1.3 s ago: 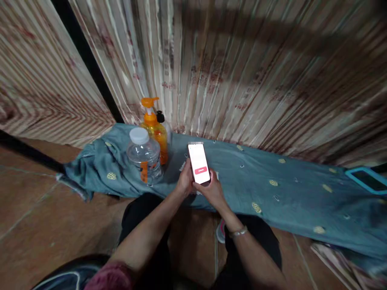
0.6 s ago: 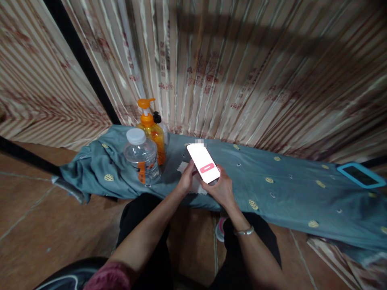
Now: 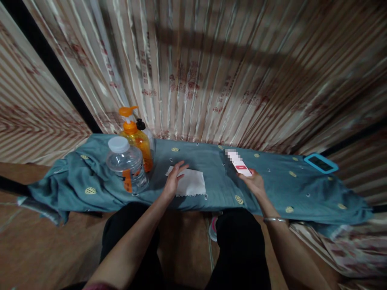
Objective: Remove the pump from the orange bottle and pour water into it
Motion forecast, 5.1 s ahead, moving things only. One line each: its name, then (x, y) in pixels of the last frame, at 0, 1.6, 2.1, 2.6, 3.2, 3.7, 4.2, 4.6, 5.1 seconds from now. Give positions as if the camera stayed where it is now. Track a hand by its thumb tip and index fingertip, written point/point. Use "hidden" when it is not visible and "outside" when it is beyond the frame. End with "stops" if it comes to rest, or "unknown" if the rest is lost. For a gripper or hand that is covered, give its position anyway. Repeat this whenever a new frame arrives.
smartphone with lit screen: (238, 164) hidden (274, 172) (275, 175) stops
white cloth: (189, 182) (189, 182) (189, 182) (186, 181) (187, 182) (193, 193) (195, 207) (197, 198) (192, 181)
left hand: (177, 163)/(185, 162) (180, 168)/(188, 168) (192, 181)/(191, 176) (184, 187)/(184, 180) (174, 186)/(174, 174) (186, 186)/(185, 170) (194, 192)/(194, 195) (190, 191)/(190, 184) (181, 184)/(177, 166)

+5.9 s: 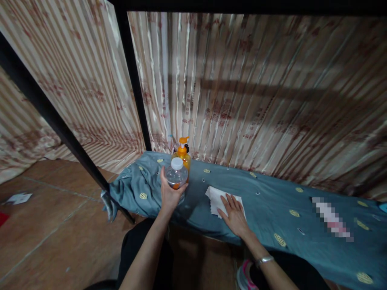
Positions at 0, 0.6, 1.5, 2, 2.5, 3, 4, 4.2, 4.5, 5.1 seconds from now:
clear plastic water bottle: (176, 179) (186, 183) (185, 181) (185, 180) (185, 180) (186, 181) (183, 182) stops
white bottle cap: (177, 163) (188, 167) (198, 158) (260, 214) hidden hidden hidden hidden hidden hidden
orange bottle: (184, 159) (184, 159) (184, 159) (184, 159) (184, 159) (187, 160) (222, 188) (223, 185) stops
orange pump with tube: (183, 146) (183, 146) (183, 146) (183, 146) (183, 146) (193, 147) (237, 166) (235, 163) (237, 162) (238, 162)
left hand: (185, 183)/(164, 166) (191, 191)/(178, 176) (193, 191)/(180, 176) (192, 191)/(179, 175) (192, 191)/(179, 176) (192, 192)/(179, 175) (228, 204)/(213, 176) (233, 195)/(219, 169) (232, 192)/(220, 172) (234, 191)/(225, 176)
right hand: (219, 210)/(221, 197) (178, 170)/(189, 163) (195, 167)/(194, 158) (258, 215)/(262, 212) (193, 159)/(197, 150) (187, 154)/(193, 155) (228, 176)/(232, 169) (225, 173)/(230, 168) (230, 172)/(230, 169) (226, 172)/(232, 163)

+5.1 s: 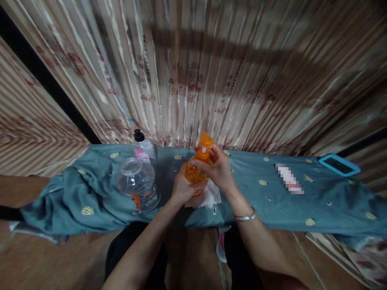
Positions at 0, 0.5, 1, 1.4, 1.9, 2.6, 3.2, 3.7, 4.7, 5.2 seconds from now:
orange pump with tube: (204, 148) (202, 149) (210, 151) (213, 155) (202, 159) (202, 161) (201, 162) (214, 153) outside (273, 166)
right hand: (191, 164)/(199, 151) (193, 166)/(198, 148) (196, 169)/(201, 151) (199, 169)/(199, 151) (197, 170)/(201, 152) (199, 169)/(200, 151) (206, 163)/(202, 152) (214, 159)/(216, 143) outside/(379, 124) (264, 165)/(266, 165)

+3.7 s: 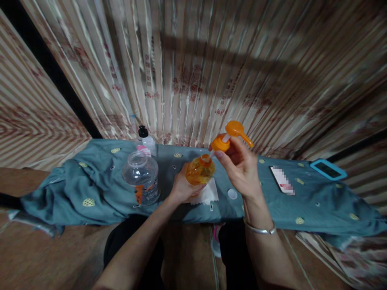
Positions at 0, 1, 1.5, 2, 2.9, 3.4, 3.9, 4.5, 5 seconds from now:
clear plastic water bottle: (141, 179) (141, 179) (141, 179) (141, 179) (143, 177) (172, 226) (226, 246) (238, 215) (228, 213)
orange bottle: (200, 172) (199, 172) (198, 173) (198, 177) (199, 184) (199, 184) (199, 184) (197, 176) (198, 173)
orange pump with tube: (224, 140) (369, 124) (269, 165) (243, 184) hidden hidden hidden hidden hidden
right hand: (217, 154)/(219, 140) (374, 128)/(356, 128) (260, 166)/(262, 166) (239, 183)/(243, 177) (201, 236)/(201, 217) (206, 238)/(195, 225) (252, 255)/(220, 255) (265, 246)/(242, 224) (252, 241)/(234, 223)

